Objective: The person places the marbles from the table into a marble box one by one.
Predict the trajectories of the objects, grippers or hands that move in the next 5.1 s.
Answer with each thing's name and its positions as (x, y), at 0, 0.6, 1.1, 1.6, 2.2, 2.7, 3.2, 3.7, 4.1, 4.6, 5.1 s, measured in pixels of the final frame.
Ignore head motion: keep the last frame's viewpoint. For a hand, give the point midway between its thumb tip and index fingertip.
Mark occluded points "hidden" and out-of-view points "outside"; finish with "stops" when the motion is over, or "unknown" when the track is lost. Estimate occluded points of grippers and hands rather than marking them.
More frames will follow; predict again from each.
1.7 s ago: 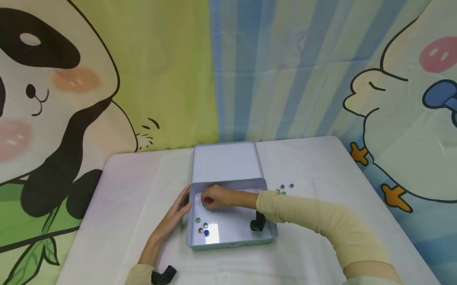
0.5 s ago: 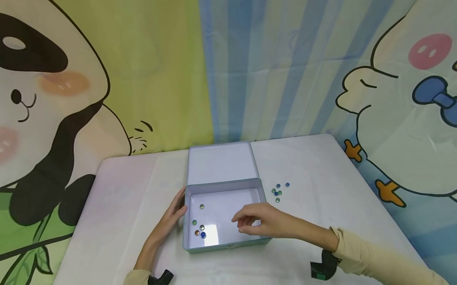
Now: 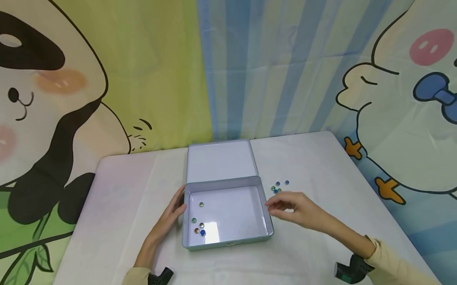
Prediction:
green marble: (279, 190) (279, 190) (279, 190) (270, 197) (255, 216) (216, 206) (211, 209) (206, 213) stops
right hand: (269, 211) (279, 191) (279, 192) (269, 200) (252, 220) (213, 212) (202, 216) (203, 214) (233, 230) (278, 233) (280, 216)

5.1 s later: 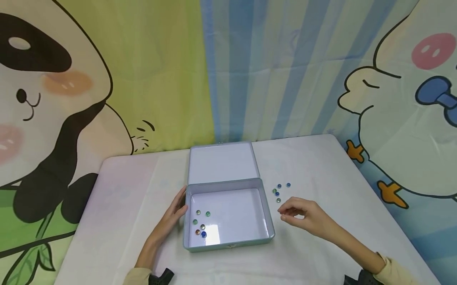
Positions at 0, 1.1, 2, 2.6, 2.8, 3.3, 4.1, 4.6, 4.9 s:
dark blue marble: (277, 194) (275, 192) (260, 218) (241, 223) (231, 212) (206, 203) (203, 205) (200, 216) (200, 216)
right hand: (281, 218) (274, 195) (260, 219) (241, 226) (229, 215) (204, 207) (202, 208) (221, 231) (248, 248)

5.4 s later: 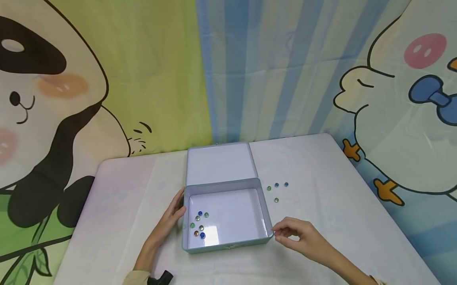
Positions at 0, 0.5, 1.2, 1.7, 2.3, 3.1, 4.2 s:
green marble: (269, 188) (269, 188) (267, 188) (266, 190) (251, 223) (227, 207) (205, 200)
right hand: (273, 236) (272, 193) (266, 191) (264, 194) (252, 226) (228, 211) (203, 207)

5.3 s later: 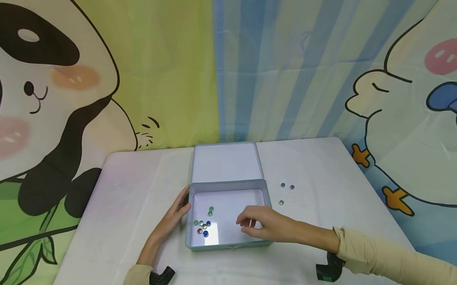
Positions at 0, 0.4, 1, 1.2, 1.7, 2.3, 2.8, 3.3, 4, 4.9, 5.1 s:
light blue marble: (292, 187) (292, 187) (292, 187) (292, 187) (293, 187) (294, 183) (283, 198) (268, 223) (244, 205) (232, 200) (232, 201)
right hand: (238, 229) (264, 243) (284, 236) (287, 219) (292, 188) (291, 186) (281, 202) (264, 227) (242, 208) (229, 206) (231, 205)

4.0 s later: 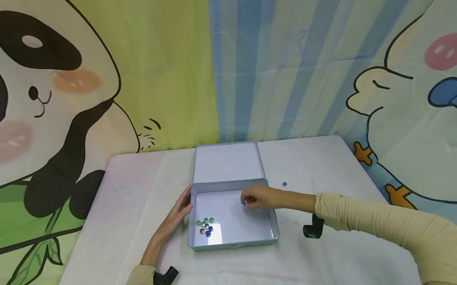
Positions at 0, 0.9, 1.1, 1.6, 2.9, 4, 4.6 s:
light blue marble: (245, 204) (234, 200) (234, 201) (214, 224) stops
clear pale green marble: (283, 201) (283, 201) (283, 201) (283, 201) (283, 201) (283, 196) (269, 208)
right hand: (243, 208) (231, 206) (232, 205) (260, 228) (286, 211) (281, 198) (268, 211)

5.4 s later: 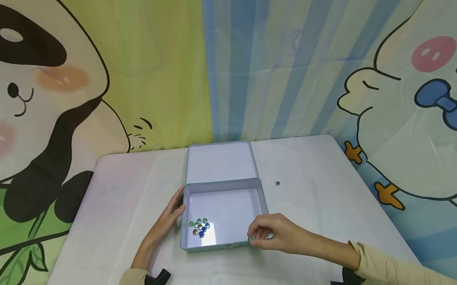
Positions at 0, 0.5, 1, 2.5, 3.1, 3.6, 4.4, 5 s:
clear pale green marble: (251, 238) (246, 241) (229, 211) (211, 216) stops
right hand: (250, 243) (245, 247) (227, 217) (219, 215) (266, 263) (273, 259) (275, 186) (273, 192)

